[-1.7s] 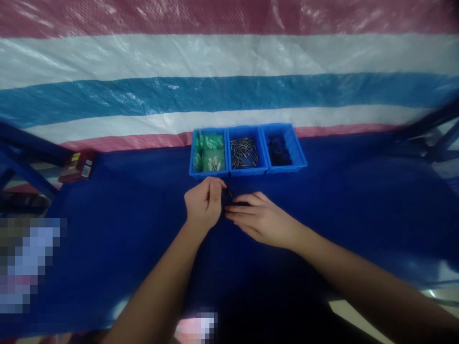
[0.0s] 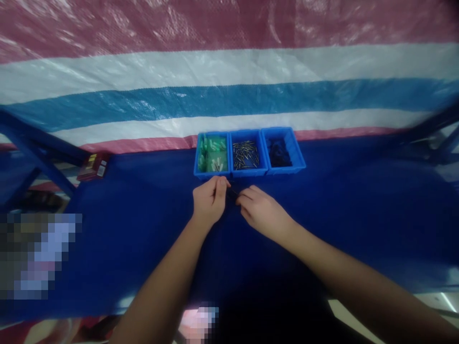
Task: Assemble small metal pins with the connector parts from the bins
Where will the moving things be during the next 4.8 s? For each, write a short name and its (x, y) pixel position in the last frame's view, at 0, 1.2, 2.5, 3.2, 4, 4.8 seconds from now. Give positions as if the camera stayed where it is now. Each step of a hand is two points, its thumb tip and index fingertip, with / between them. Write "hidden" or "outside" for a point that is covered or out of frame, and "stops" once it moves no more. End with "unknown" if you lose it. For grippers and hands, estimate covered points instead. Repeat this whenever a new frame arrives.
small metal pin: (232, 190) (243, 191) stops
small black connector part: (237, 201) (246, 191) stops
left hand: (223, 180)/(229, 187) (242, 192)/(241, 191) (240, 192)/(241, 188) (241, 193)/(242, 190) (240, 193)/(241, 195) (240, 193)/(241, 189)
right hand: (243, 205)/(237, 208) (251, 193)/(247, 191) stops

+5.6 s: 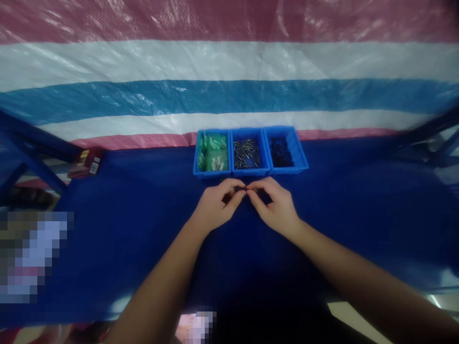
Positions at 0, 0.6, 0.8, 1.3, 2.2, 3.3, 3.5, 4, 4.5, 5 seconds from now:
small black connector part: (247, 189) (246, 190) (246, 190) hidden hidden (248, 190) (247, 191) (247, 191) (261, 180) (254, 183)
left hand: (242, 193)/(243, 188) (242, 193)/(241, 194) (243, 193)/(243, 189) (242, 192)/(241, 195) (243, 193)/(241, 196) (244, 194)/(244, 186) (243, 193)/(243, 193) (242, 192)/(240, 200) (240, 190)/(239, 199) (238, 189)/(239, 195)
right hand: (251, 192)/(247, 191) (250, 192)/(246, 192) (251, 192)/(247, 190) (250, 194)/(245, 192) (250, 194)/(244, 193) (250, 191)/(248, 190) (250, 192)/(248, 190) (250, 192)/(248, 190) (263, 179)/(263, 177) (259, 186)/(253, 184)

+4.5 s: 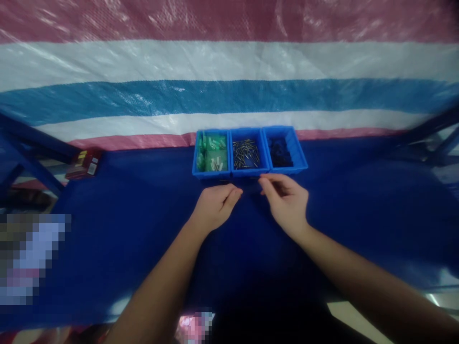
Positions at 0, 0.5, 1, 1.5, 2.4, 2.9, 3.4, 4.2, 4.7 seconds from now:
small black connector part: (260, 180) (253, 183) (247, 192) (250, 196) (248, 188) (246, 189) stops
left hand: (239, 190)/(239, 199) (237, 190)/(238, 196) (239, 191)/(239, 197) (247, 199)/(250, 196) (241, 193)/(242, 186) (240, 192)/(241, 191) stops
right hand: (262, 179)/(262, 177) (258, 186)/(252, 184) (254, 197)/(244, 195) (255, 195)/(251, 191) (252, 191)/(249, 189) stops

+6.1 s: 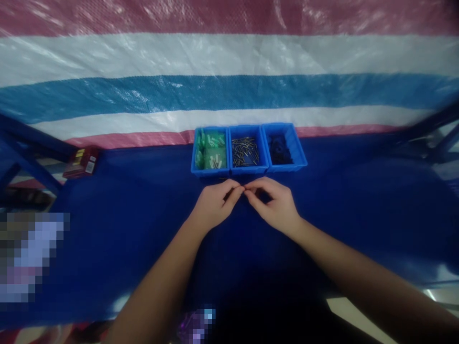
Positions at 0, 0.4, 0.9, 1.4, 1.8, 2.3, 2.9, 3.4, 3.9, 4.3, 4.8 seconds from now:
left hand: (241, 191)/(241, 193) (241, 191)/(240, 193) (242, 192)/(242, 189) (244, 193)/(243, 190) (243, 194)/(244, 188) (241, 191)/(239, 194) (244, 194)/(241, 193) (243, 193)/(236, 203) (233, 184)/(235, 188) (230, 181)/(231, 182) (234, 184)/(235, 185)
right hand: (249, 192)/(245, 190) (250, 192)/(245, 191) (251, 191)/(245, 190) (250, 191)/(247, 191) (247, 191)/(247, 193) (247, 191)/(245, 190) (250, 188)/(249, 197) (263, 171)/(259, 185) (251, 184)/(250, 179) (242, 201)/(231, 195) (251, 194)/(246, 196)

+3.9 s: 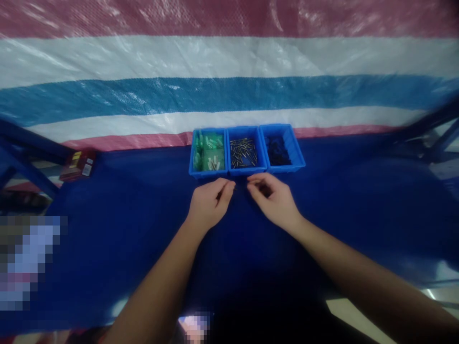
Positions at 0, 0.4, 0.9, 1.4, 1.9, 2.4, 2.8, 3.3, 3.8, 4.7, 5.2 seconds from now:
small metal pin: hidden hidden (239, 194) (241, 190) (246, 186) (242, 185) (243, 186) stops
left hand: (231, 185)/(233, 189) (228, 182)/(230, 183) (232, 186)/(234, 186) (237, 191)/(238, 187) (238, 191)/(239, 188) (236, 190)/(237, 183) (238, 189)/(237, 185) stops
right hand: (249, 185)/(248, 180) (241, 202)/(229, 197) (249, 195)/(245, 197) (250, 195)/(241, 195) (254, 184)/(252, 182) (247, 189)/(244, 184) (246, 190)/(243, 185) (246, 190)/(243, 184) (247, 190)/(242, 186) (246, 192)/(240, 187) (246, 192)/(240, 191)

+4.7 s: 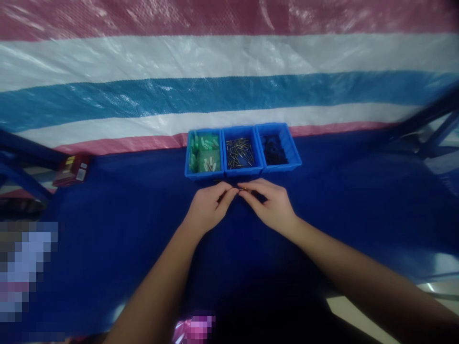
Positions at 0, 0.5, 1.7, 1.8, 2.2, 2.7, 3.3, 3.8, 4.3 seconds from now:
small metal pin: (239, 190) (239, 190) (241, 191) (242, 181) (252, 168) (247, 164) hidden hidden hidden
left hand: (235, 192)/(233, 196) (236, 193)/(237, 193) (233, 192)/(233, 201) (232, 191)/(233, 200) (234, 192)/(232, 200) (235, 191)/(233, 199) (215, 179)/(220, 186) (195, 173)/(203, 193) (225, 177)/(224, 199)
right hand: (242, 192)/(236, 187) (243, 193)/(236, 191) (245, 187)/(246, 199) (250, 182)/(247, 185) (260, 173)/(255, 168) (260, 173)/(253, 165) (246, 193)/(235, 186) (236, 208)/(223, 192) (237, 204)/(230, 200)

